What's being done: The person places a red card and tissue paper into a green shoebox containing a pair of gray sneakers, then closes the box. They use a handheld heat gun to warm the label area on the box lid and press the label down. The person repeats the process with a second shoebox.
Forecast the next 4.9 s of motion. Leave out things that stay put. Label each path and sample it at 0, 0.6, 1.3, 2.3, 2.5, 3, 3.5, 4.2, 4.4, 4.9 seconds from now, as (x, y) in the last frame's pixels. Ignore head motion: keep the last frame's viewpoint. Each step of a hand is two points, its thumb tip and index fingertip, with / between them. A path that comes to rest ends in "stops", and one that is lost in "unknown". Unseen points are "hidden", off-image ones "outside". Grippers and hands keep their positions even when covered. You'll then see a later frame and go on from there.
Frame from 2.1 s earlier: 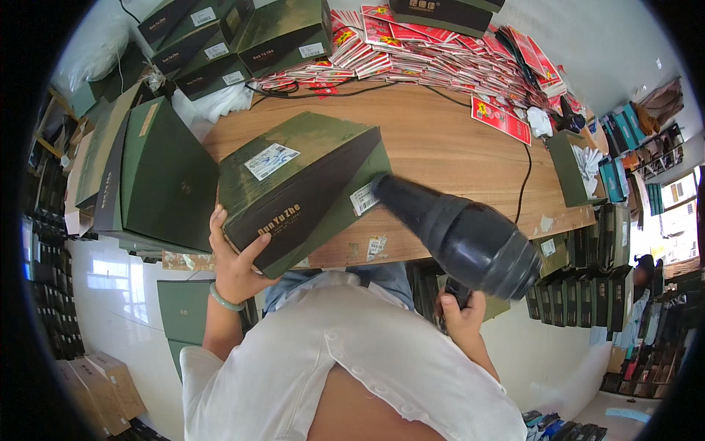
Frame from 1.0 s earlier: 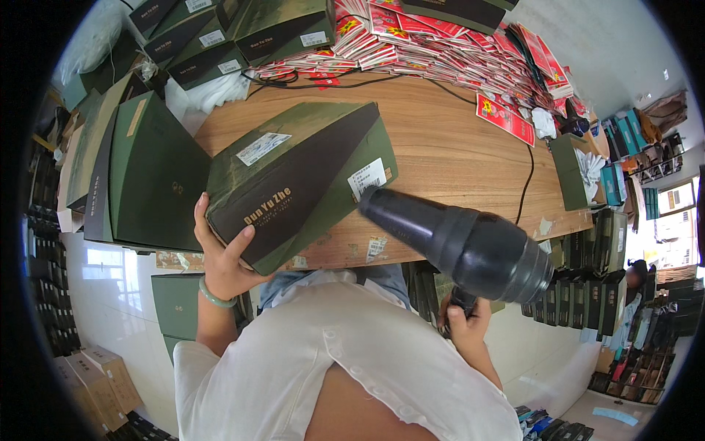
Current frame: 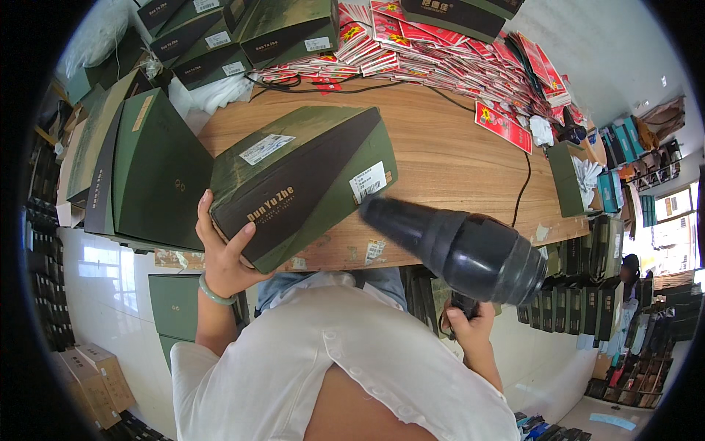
green and brown shoebox: (300, 186) (300, 186) (299, 186) (299, 185) (299, 186) (299, 187) (299, 187) (300, 195) (303, 196) (299, 202)
black hair dryer (heat gun): (465, 247) (472, 233) (464, 232) (464, 244) (462, 243) (472, 231) (473, 227) (456, 181) (456, 171) (452, 172)
right hand: (445, 308)/(455, 287) (444, 293)/(459, 273) (436, 293)/(456, 266) (439, 302)/(457, 281) (440, 303)/(457, 283) (442, 293)/(458, 274) (447, 285)/(460, 269) (459, 202)/(447, 211) (451, 190)/(465, 196) (384, 192)/(386, 180)

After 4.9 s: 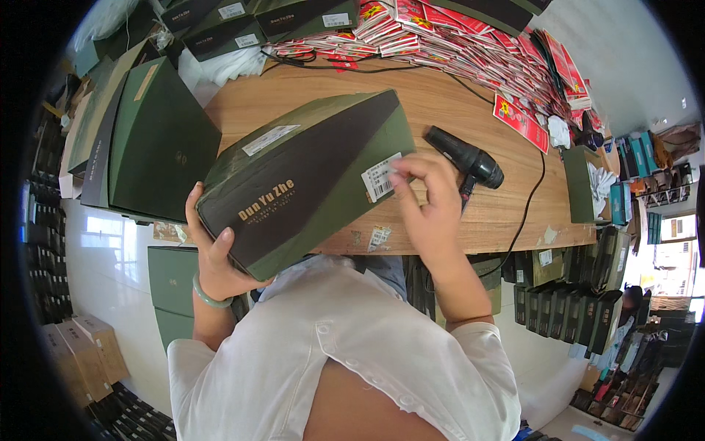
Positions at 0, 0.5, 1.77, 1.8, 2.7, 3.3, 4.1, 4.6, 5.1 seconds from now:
right hand: (395, 178)/(398, 165) (379, 185)/(375, 176) (385, 183)/(393, 168) (379, 186)/(392, 172) (390, 173)/(398, 166) (387, 184)/(396, 179) (393, 184)/(398, 182) (393, 189)/(395, 186) (402, 185)/(406, 184)

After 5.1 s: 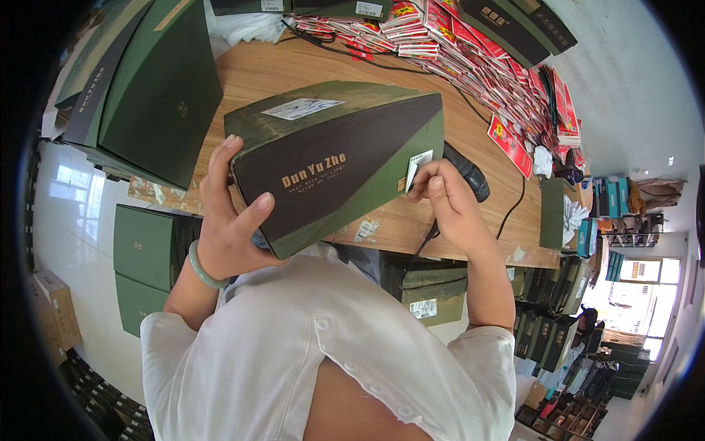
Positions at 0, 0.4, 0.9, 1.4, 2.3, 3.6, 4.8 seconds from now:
left hand: (297, 238)/(276, 190) (297, 237)/(279, 187) (299, 238)/(281, 192) (301, 243)/(286, 206) (299, 243)/(279, 203) (297, 246)/(279, 200) (306, 243)/(295, 209)
right hand: (418, 183)/(421, 183) (414, 172)/(419, 172) (408, 177)/(412, 177) (404, 188)/(408, 182) (405, 197)/(419, 185) (414, 196)/(421, 186) (414, 197)/(419, 196)

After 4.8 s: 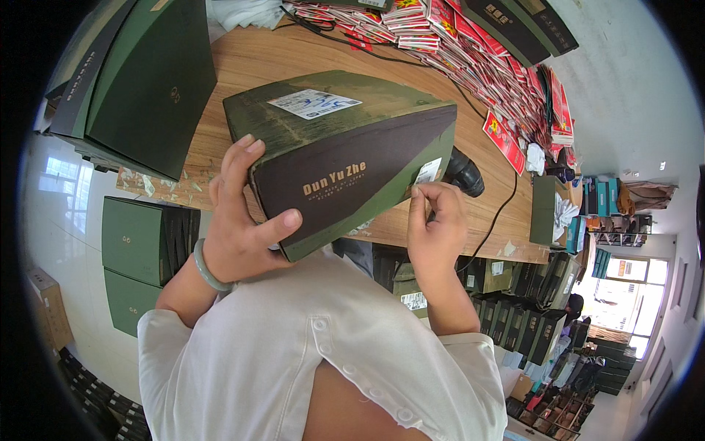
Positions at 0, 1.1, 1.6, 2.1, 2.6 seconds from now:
left hand: (307, 239)/(303, 207) (307, 233)/(296, 193) (303, 235)/(297, 193) (302, 235)/(300, 193) (300, 232)/(294, 185)

